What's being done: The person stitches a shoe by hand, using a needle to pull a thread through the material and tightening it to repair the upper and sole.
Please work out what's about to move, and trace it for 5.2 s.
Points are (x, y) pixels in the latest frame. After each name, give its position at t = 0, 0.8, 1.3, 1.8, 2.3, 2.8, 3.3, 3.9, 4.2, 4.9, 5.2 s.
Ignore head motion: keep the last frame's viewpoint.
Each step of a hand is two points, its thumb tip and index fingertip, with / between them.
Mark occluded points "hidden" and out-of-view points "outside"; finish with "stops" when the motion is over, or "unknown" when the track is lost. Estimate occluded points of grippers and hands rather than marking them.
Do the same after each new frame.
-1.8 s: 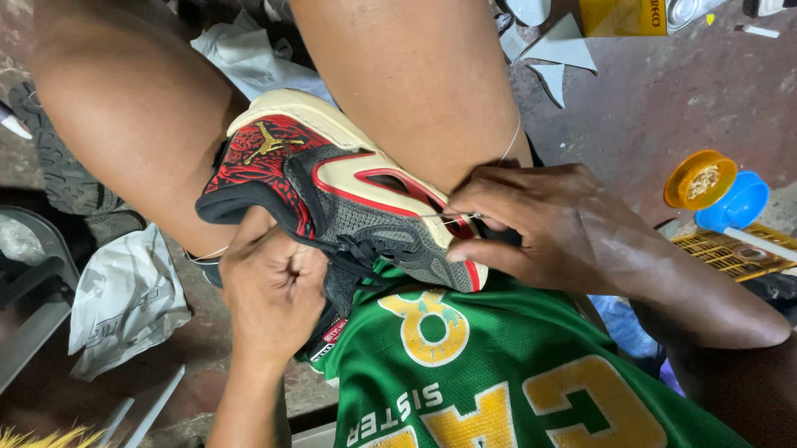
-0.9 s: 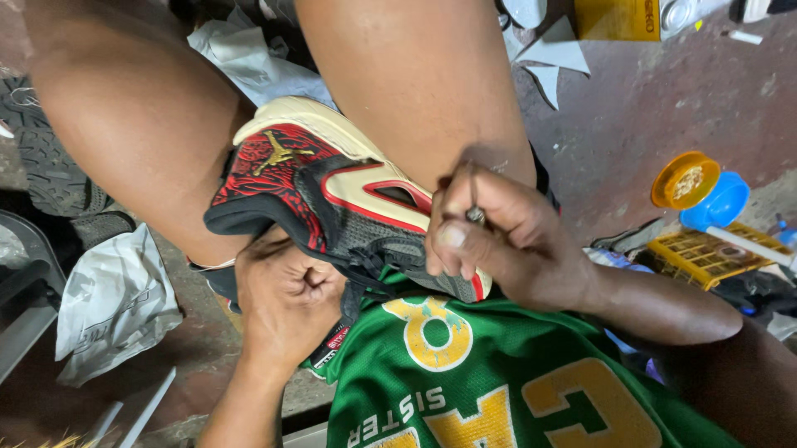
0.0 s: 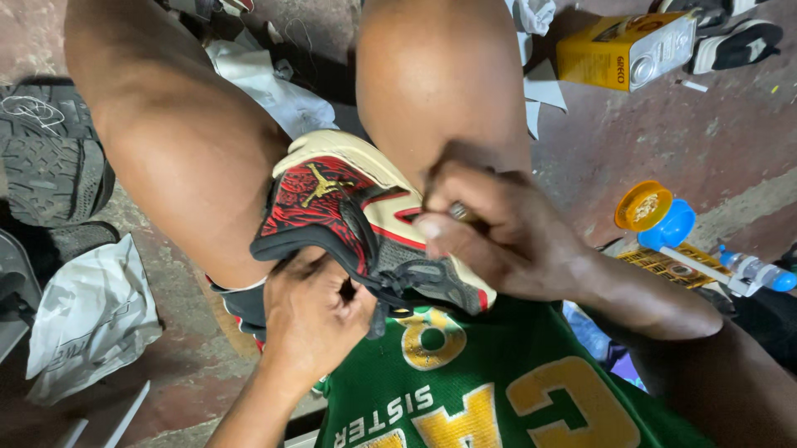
red, black and cream sneaker: (361, 218) (361, 216) (375, 220) (363, 219) (364, 210) (367, 209) (345, 227) (342, 215) (354, 201) (368, 205) (367, 209)
wooden-handled stitching awl: (458, 210) (520, 253) (492, 246) (481, 247) (477, 241) (479, 241) (505, 243) (474, 246) (499, 238) (467, 192) (471, 181)
white thread: hidden (505, 174) (505, 174) (505, 174) (505, 174) (505, 174) (472, 204) (436, 252) (443, 251) (277, 260) (282, 270)
left hand: (360, 282)/(356, 269) (411, 260)/(402, 233) (428, 258)/(413, 228) (428, 262)/(413, 234) (430, 255)/(420, 230) (427, 255)/(417, 231) (381, 255)/(372, 219) (375, 240)/(370, 211) (390, 223)/(383, 195) (441, 274)/(409, 216) (448, 277)/(413, 222)
right hand: (426, 225)/(445, 230) (486, 270)/(507, 251) (474, 253)/(484, 239) (474, 255)/(475, 244) (471, 252)/(472, 236) (471, 250)/(475, 239) (492, 250)/(489, 239) (454, 263)/(453, 247) (472, 247)/(479, 247) (434, 192)/(445, 207) (435, 184)/(446, 197)

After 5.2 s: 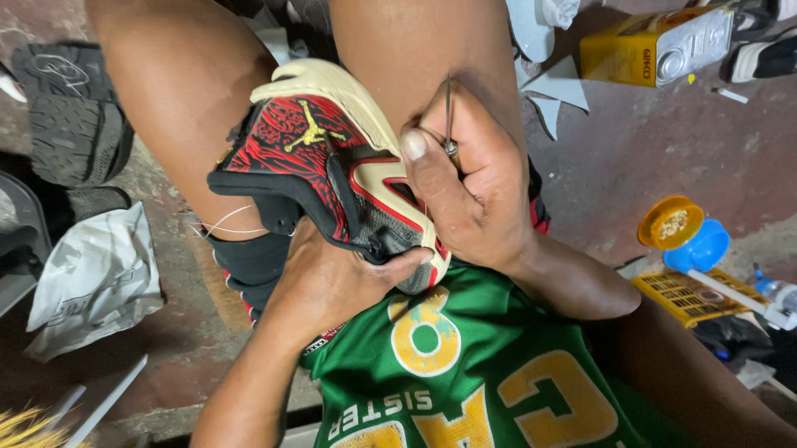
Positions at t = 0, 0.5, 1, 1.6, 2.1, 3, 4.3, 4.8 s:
wooden-handled stitching awl: (451, 147) (529, 196) (481, 221) (524, 215) (477, 248) (459, 244) (452, 220) (451, 214)
white thread: (230, 218) (461, 233) (439, 246) (457, 223) (439, 227) (221, 219) stops
left hand: (425, 259)/(394, 198) (300, 262)/(300, 239) (326, 253)/(320, 238) (374, 290)/(371, 203) (396, 259)/(398, 216) (403, 230)/(394, 199) (395, 226)/(393, 207) (393, 221)/(391, 202)
right hand: (411, 145)/(422, 162) (515, 200)/(518, 218) (455, 231)/(473, 241) (522, 178)/(512, 200) (444, 254)/(451, 239) (468, 253)/(444, 231) (489, 260)/(434, 213) (488, 260)/(443, 208)

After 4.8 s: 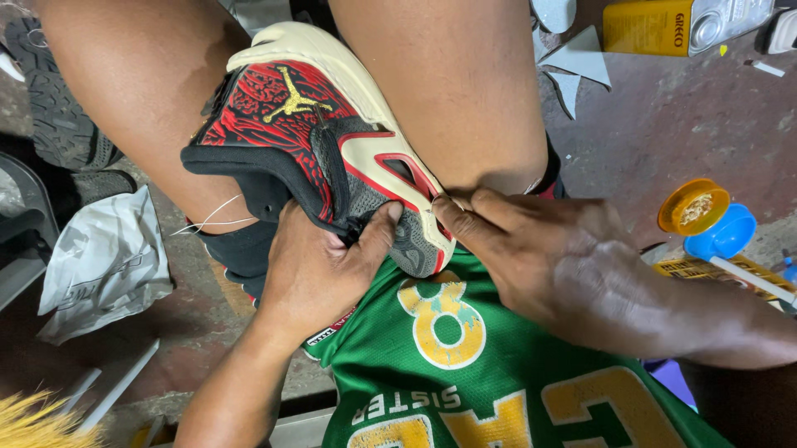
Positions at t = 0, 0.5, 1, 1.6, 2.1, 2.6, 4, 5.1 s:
red, black and cream sneaker: (336, 149) (335, 151) (333, 152) (338, 150) (337, 147) (330, 147) (338, 159) (359, 151)
wooden-handled stitching awl: (458, 203) (447, 207) (436, 212) (434, 213) (433, 214) (432, 215) (465, 210) (492, 192)
white thread: (214, 213) (214, 213) (214, 213) (214, 213) (214, 213) (214, 213) (207, 214) (287, 231)
left hand: (395, 210)/(393, 189) (396, 212)/(393, 189) (393, 215)/(395, 195) (393, 208)/(385, 208) (391, 205)/(384, 207) (293, 257)/(285, 232) (288, 247)/(288, 216) (215, 243)/(210, 210)
right hand: (498, 253)/(450, 196) (448, 269)/(442, 208) (478, 229)/(443, 205) (442, 216)/(432, 212) (433, 213)/(428, 206) (443, 219)/(443, 217) (482, 224)/(474, 207) (488, 210)/(478, 186)

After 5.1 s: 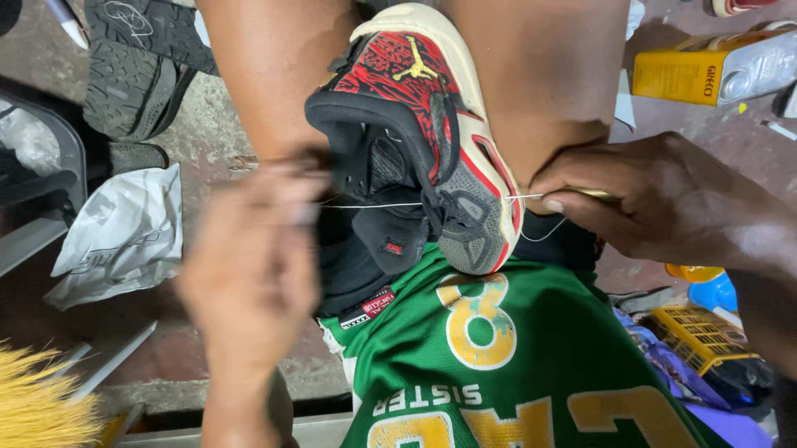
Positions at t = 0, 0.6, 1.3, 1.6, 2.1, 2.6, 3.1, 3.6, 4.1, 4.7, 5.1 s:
red, black and cream sneaker: (430, 143) (423, 136) (409, 132) (397, 139) (397, 132) (402, 132) (415, 132) (445, 118) (434, 126) stops
wooden-handled stitching awl: (554, 194) (523, 201) (520, 205) (519, 206) (519, 203) (531, 203) (543, 203) (556, 203) (542, 199) (539, 200) (566, 220)
white thread: (367, 205) (381, 208) (532, 233) (489, 207) (488, 206) (510, 217) (538, 232) (378, 179) (378, 179) (381, 178) (355, 191)
left hand: (307, 205)/(314, 172) (316, 181)/(333, 197) (393, 192)/(422, 157) (390, 204)/(409, 180) (390, 205)/(407, 184) (393, 209)/(410, 184) (418, 200)/(433, 170) (539, 218)/(548, 169) (521, 199)/(540, 140) (519, 202)/(528, 143) (522, 201)/(538, 138)
right hand: (550, 210)/(538, 188) (549, 210)/(544, 200) (556, 222)/(528, 203) (543, 227)/(528, 207) (541, 223)/(537, 202) (536, 216)/(530, 194) (549, 211)/(549, 181) (577, 230)/(559, 200) (584, 218)/(561, 191) (579, 230)/(581, 210) (564, 206)/(555, 225)

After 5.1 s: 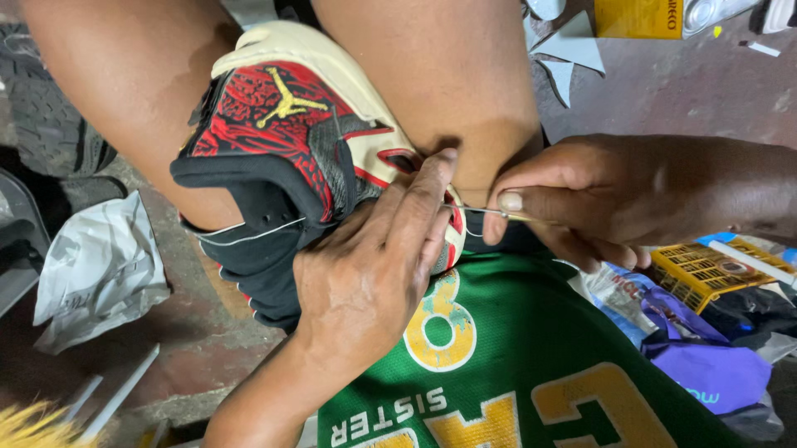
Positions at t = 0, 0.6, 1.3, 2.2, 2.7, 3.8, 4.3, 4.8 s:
wooden-handled stitching awl: (511, 215) (563, 208) (537, 223) (527, 205) (492, 241) (465, 236) stops
white thread: (255, 236) (475, 201) (491, 230) (498, 237) (456, 230) (435, 242) (496, 140) (498, 145)
left hand: (444, 212)/(441, 149) (432, 212)/(437, 144) (454, 236)/(445, 202) (454, 243)/(435, 203) (439, 224)/(427, 209) (458, 257)/(440, 149) (468, 254)/(411, 127) (452, 253)/(426, 170)
right hand: (504, 202)/(502, 220) (571, 200)/(537, 217) (540, 241)/(514, 228) (537, 229)/(516, 191) (530, 251)/(491, 228) (447, 255)/(444, 226) (565, 162)/(565, 147) (484, 241)/(475, 211)

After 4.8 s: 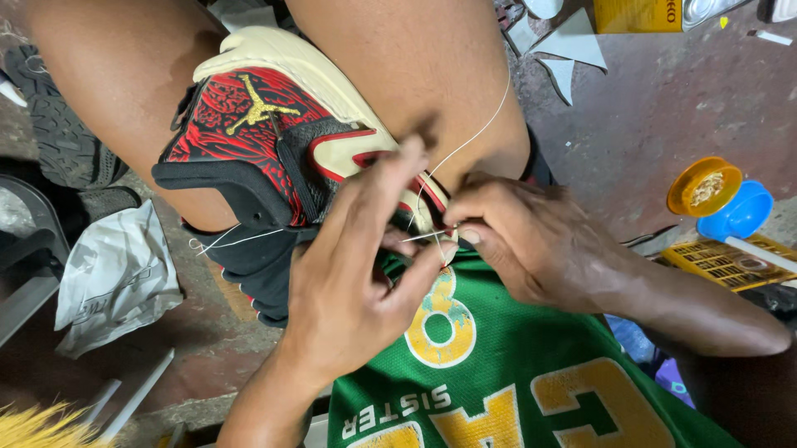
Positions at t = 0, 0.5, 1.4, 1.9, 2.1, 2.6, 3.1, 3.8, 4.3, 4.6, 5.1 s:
red, black and cream sneaker: (309, 152) (315, 156) (315, 144) (322, 150) (315, 166) (315, 157) (314, 158) (310, 155) (309, 161) (318, 156) (301, 174)
wooden-handled stitching awl: (453, 230) (450, 212) (455, 209) (450, 202) (444, 213) (443, 214) (461, 215) (503, 178) (405, 216) (393, 168) (525, 112)
white thread: (471, 139) (479, 138) (267, 234) (490, 126) (478, 140) (489, 137) (488, 142) (433, 204) (202, 235) (285, 209) (442, 159)
left hand: (433, 249)/(397, 166) (326, 245)/(309, 234) (233, 246)/(188, 296) (278, 260)/(279, 238) (327, 247)/(324, 221) (317, 247)/(311, 242) (310, 241)/(293, 248) (333, 237)/(332, 209) (333, 244)/(324, 233) (332, 245)/(328, 228) (208, 305)/(167, 290)
right hand: (471, 237)/(460, 207) (410, 257)/(417, 178) (404, 230)/(412, 181) (404, 235)/(416, 186) (409, 239)/(415, 191) (406, 241)/(413, 181) (465, 258)/(436, 170) (472, 194)/(476, 205) (365, 221)/(392, 219) (346, 175)/(378, 181) (549, 115)/(520, 109)

